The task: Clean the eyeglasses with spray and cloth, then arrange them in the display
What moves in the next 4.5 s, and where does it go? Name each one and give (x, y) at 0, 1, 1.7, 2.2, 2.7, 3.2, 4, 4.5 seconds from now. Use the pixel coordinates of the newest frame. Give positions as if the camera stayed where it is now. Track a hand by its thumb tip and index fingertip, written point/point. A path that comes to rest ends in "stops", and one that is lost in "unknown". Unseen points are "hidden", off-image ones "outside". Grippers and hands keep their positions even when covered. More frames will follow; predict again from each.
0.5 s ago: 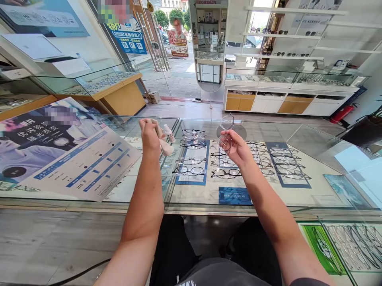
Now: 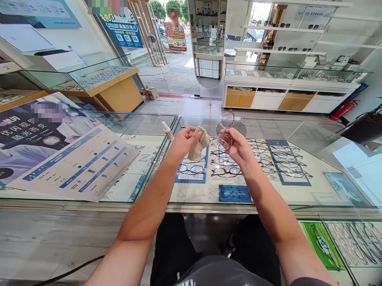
beige cleaning cloth: (199, 144) (209, 154) (213, 152) (215, 152) (215, 154) (211, 153) (215, 149) (203, 144)
thin clear-rimmed eyeglasses: (226, 130) (218, 134) (219, 133) (218, 132) (218, 133) (216, 133) (221, 132) (212, 137)
left hand: (205, 132)/(200, 134) (216, 143)/(210, 140) (220, 150)/(221, 145) (225, 156)/(221, 144) (218, 139)/(218, 147) (215, 137)/(216, 144) (215, 136)/(218, 144) (199, 126)/(206, 133)
right hand: (227, 129)/(228, 133) (220, 135)/(221, 138) (223, 134)/(223, 136) (222, 134)/(221, 136) (221, 134)/(222, 138) (218, 135)/(218, 139) (224, 132)/(225, 135) (215, 140)/(219, 144)

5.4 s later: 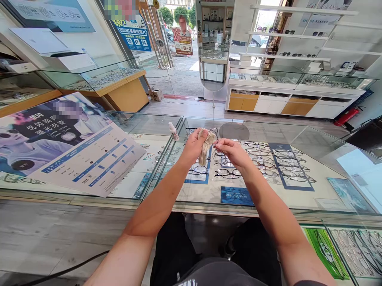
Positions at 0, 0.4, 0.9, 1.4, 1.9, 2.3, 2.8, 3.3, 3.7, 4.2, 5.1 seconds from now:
beige cleaning cloth: (206, 145) (207, 147) (210, 146) (211, 148) (208, 152) (212, 148) (213, 147) (210, 146) (207, 143) (204, 138) (217, 149)
thin clear-rimmed eyeglasses: (215, 141) (217, 142) (218, 142) (218, 144) (217, 147) (218, 146) (219, 146) (219, 143) (219, 136) (214, 138) (242, 127)
left hand: (209, 129)/(208, 136) (218, 137)/(214, 137) (218, 142)/(216, 138) (214, 137)/(213, 138) (217, 137)/(212, 143) (217, 146)/(215, 141) (216, 141)/(216, 139) (205, 125)/(210, 135) (204, 125)/(212, 129) (197, 127)/(208, 123) (215, 137)/(222, 138)
right hand: (216, 146)/(218, 148) (217, 143)/(220, 147) (219, 143)/(222, 147) (217, 149)/(223, 152) (215, 149)/(220, 154) (218, 146)/(220, 150) (219, 143)/(220, 148) (219, 143)/(219, 149) (222, 137)/(224, 143) (212, 152)/(211, 155) (242, 129)/(242, 132)

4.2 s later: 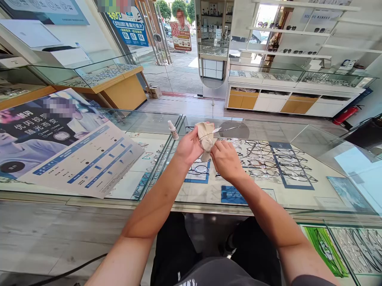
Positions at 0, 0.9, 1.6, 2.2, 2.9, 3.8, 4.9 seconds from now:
beige cleaning cloth: (205, 137) (218, 149) (209, 103) (184, 90) (190, 93) (193, 94) (196, 99)
thin clear-rimmed eyeglasses: (215, 137) (245, 126) (249, 119) (232, 81) (241, 79) (237, 83) (239, 79)
left hand: (197, 125)/(209, 121) (217, 136)/(224, 137) (244, 122)/(226, 90) (224, 95)/(197, 64) (228, 97)/(203, 66) (223, 97)/(209, 67) (221, 95)/(208, 75)
right hand: (214, 152)/(212, 155) (246, 128)/(245, 131) (253, 113)/(253, 123) (246, 109)/(269, 71) (260, 100)/(278, 72) (254, 101)/(262, 82) (259, 99)/(279, 65)

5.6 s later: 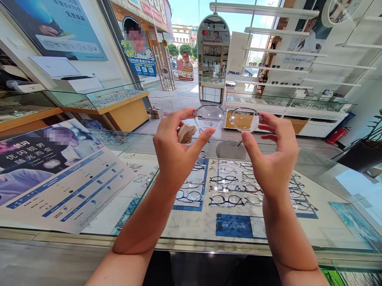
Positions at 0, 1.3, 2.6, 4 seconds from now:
beige cleaning cloth: (186, 133) (187, 132) (183, 141) (185, 143)
left hand: (212, 129)/(198, 110) (212, 124)/(196, 103) (214, 133)/(182, 104) (219, 132)/(185, 107)
right hand: (246, 135)/(257, 111) (236, 137)/(256, 105) (258, 126)/(253, 115) (261, 126)/(253, 121)

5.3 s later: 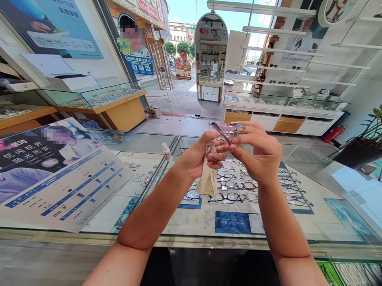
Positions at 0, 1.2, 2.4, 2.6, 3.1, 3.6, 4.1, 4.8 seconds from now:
beige cleaning cloth: (208, 172) (136, 141) (137, 149) (135, 148) (147, 151) (192, 153) (176, 140) (175, 126)
thin clear-rimmed eyeglasses: (228, 132) (185, 163) hidden hidden hidden hidden hidden hidden
black round-rimmed eyeglasses: hidden hidden (187, 160) (185, 160) (221, 157) (222, 151) (206, 131) (228, 139)
left hand: (224, 128)/(223, 143) (158, 144)/(135, 153) (147, 153)/(141, 161) (145, 154)/(141, 161) (159, 156)/(158, 162) (201, 158)/(198, 163) (200, 138)/(197, 142) (186, 122)/(187, 123)
right hand: (225, 147)/(226, 145) (189, 172)/(190, 176) (193, 165)/(192, 166) (192, 165)/(191, 165) (218, 159)/(220, 156) (226, 155)/(218, 153) (215, 140)/(210, 135) (227, 139)/(230, 143)

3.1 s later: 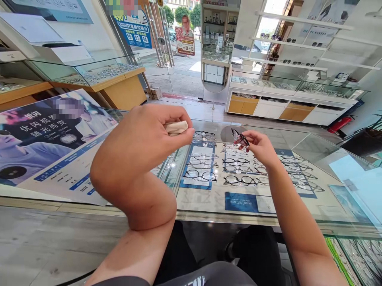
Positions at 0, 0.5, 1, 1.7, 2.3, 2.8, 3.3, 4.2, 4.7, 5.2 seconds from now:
small white spray bottle: (181, 134) (181, 134) (181, 134) (181, 134) (181, 134) (181, 134) (181, 134) (177, 125) (218, 147) (222, 152)
beige cleaning cloth: (177, 127) (221, 132) (211, 115) (202, 101) (236, 131) (225, 127) (165, 123) (192, 148) (213, 168) (216, 166)
black round-rimmed eyeglasses: (241, 140) (247, 133) (243, 107) (262, 119) (272, 109) (289, 100) (264, 134) (260, 138) (250, 140) (239, 147)
left hand: (189, 133)/(188, 139) (231, 138)/(226, 144) (238, 114)/(229, 119) (215, 98)/(215, 99) (245, 131)/(255, 125) (241, 127)/(240, 120) (170, 119)/(170, 123) (183, 126)/(180, 127) (221, 145)/(216, 144) (213, 126)/(221, 146)
right hand: (239, 141)/(238, 139) (253, 137)/(242, 135) (255, 118)/(246, 113) (262, 118)/(263, 123) (281, 106)/(276, 113) (299, 99)/(287, 106) (270, 132)/(263, 136) (265, 139)/(260, 138) (252, 141)/(252, 142) (241, 148)/(242, 148)

